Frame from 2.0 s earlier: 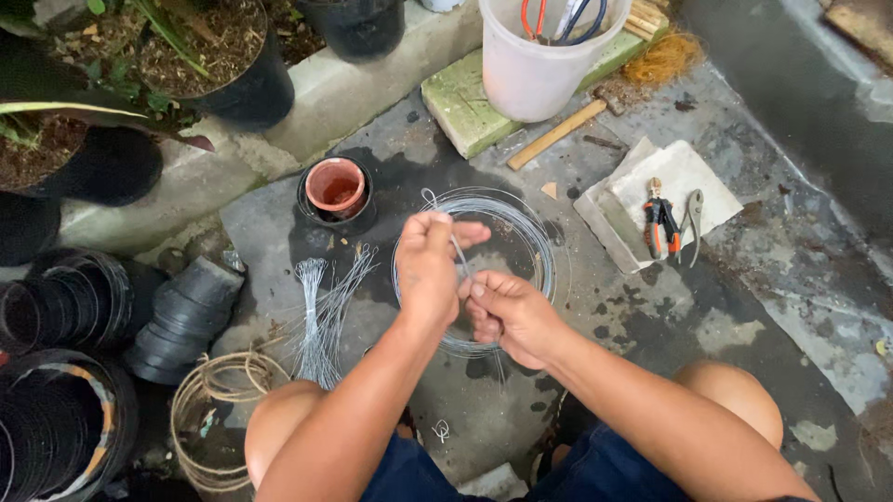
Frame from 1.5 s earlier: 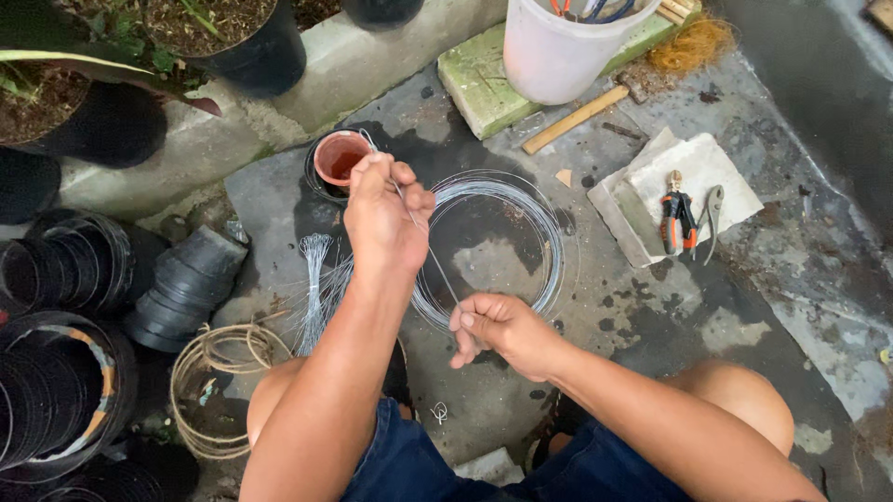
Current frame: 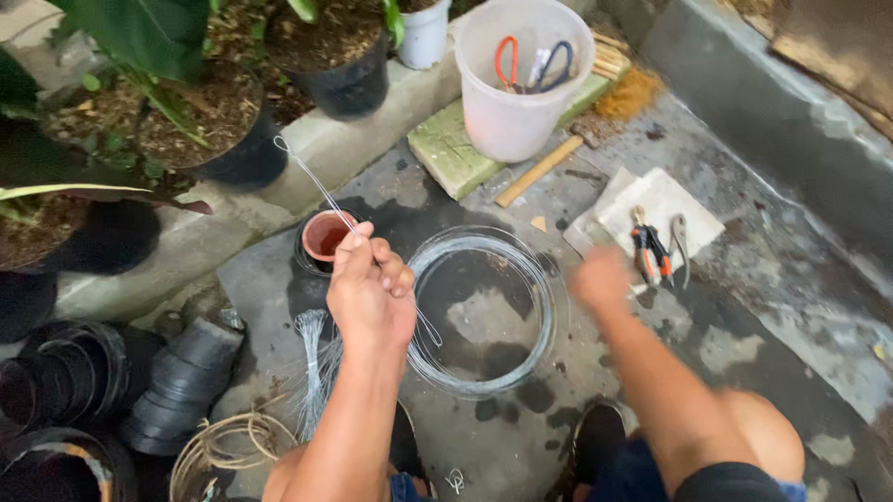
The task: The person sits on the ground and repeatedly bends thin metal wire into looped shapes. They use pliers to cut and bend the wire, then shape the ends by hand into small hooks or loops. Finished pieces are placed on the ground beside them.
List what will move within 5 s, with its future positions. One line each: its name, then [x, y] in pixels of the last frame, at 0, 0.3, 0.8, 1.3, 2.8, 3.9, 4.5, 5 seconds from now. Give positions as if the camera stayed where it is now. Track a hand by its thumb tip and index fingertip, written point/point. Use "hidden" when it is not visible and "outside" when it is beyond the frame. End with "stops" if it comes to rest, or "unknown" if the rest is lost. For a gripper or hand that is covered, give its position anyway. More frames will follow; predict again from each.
thin looped wire piece: [361, 240] [369, 225] [337, 201] [358, 215] [356, 213] [351, 215] [437, 245] [501, 264]
orange and black cutting pliers: [646, 245] [646, 245] [568, 199] [461, 347] [458, 349] [458, 356] [608, 228] [643, 225]
left hand: [357, 236]/[365, 226] [362, 219]/[369, 210] [335, 200]/[345, 192] [352, 208]/[360, 200] [351, 212]/[360, 205] [347, 215]/[355, 208] [438, 267]/[448, 266] [495, 285]/[507, 292]
right hand: [565, 260]/[589, 247] [618, 252]/[659, 227] [553, 223]/[553, 211] [477, 385]/[458, 344] [480, 385]/[460, 362] [475, 385]/[467, 371] [586, 233]/[616, 233] [602, 220]/[637, 213]

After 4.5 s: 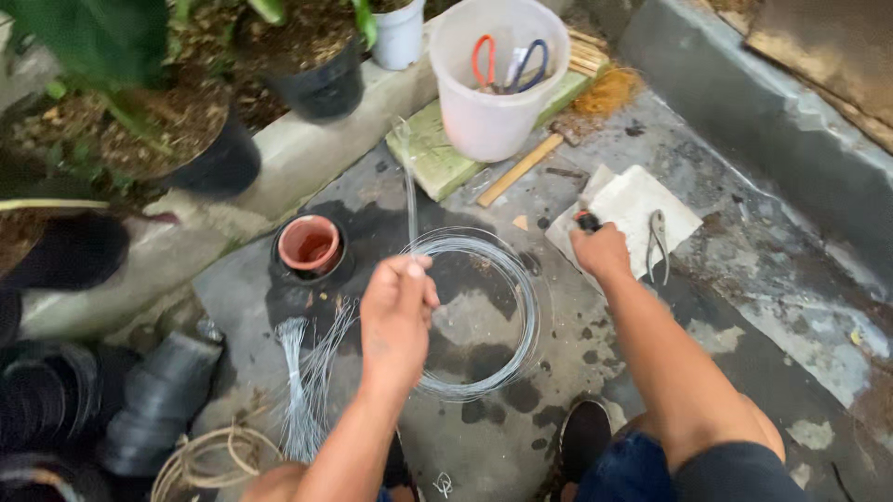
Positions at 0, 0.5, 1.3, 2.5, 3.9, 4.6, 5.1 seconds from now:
thin looped wire piece: [413, 244] [480, 262] [501, 301] [466, 257] [451, 257] [491, 291] [504, 305]
orange and black cutting pliers: [586, 220] [621, 216] [620, 231] stops
gray metal pliers: [657, 243] [657, 243] [657, 243] [659, 233] [611, 208] [514, 292] [524, 302]
left hand: [415, 267]/[425, 266] [474, 282]/[486, 289] [490, 284]/[492, 266] [465, 262]/[468, 260] [450, 260]/[463, 256] [494, 295]/[497, 308] [501, 306]/[499, 317]
right hand: [565, 226]/[595, 225] [581, 212]/[615, 205] [502, 286]/[490, 286] [633, 241]/[659, 238] [592, 242]/[586, 182] [532, 312]/[497, 249] [528, 304]/[503, 259]

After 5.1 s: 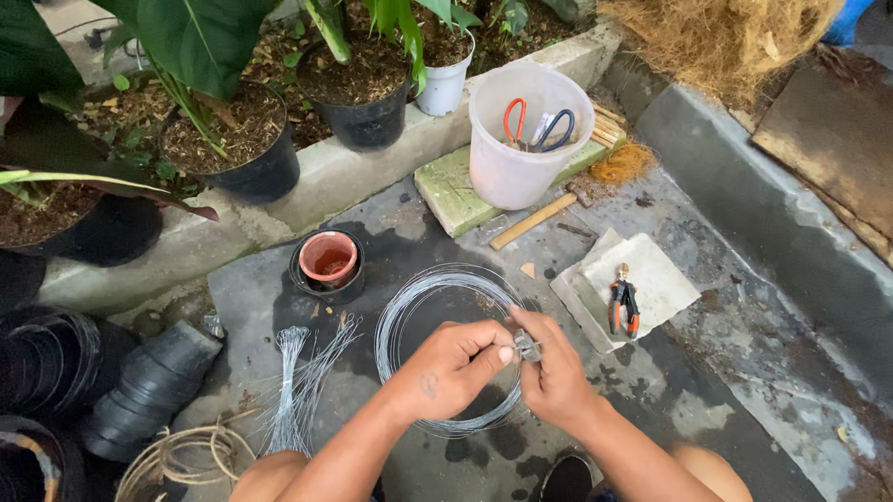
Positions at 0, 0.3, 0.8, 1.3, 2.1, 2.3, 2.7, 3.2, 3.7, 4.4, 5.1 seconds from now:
thin looped wire piece: [511, 351] [513, 351] [519, 356] [517, 358] [517, 356] [517, 351] [515, 346] [510, 337] [503, 317] [503, 326] [507, 336]
gray metal pliers: [530, 351] [531, 351] [536, 354] [533, 356] [535, 355] [535, 351] [534, 346] [535, 341] [527, 324] [522, 328] [528, 339]
left hand: [509, 352]/[505, 361] [512, 353]/[506, 360] [515, 359]/[513, 362] [513, 362]/[511, 366] [513, 360]/[513, 363] [514, 357]/[515, 360] [511, 353]/[514, 354] [502, 351]/[511, 333] [497, 326]/[504, 325] [498, 331]/[503, 340] [502, 340]/[506, 358]
right hand: [531, 354]/[515, 308] [530, 351]/[516, 310] [527, 350]/[518, 311] [521, 352]/[513, 311] [527, 351]/[515, 311] [527, 347]/[516, 308] [531, 342]/[519, 303] [539, 340]/[524, 297] [538, 342]/[521, 283] [538, 342]/[531, 284] [534, 345]/[525, 292]

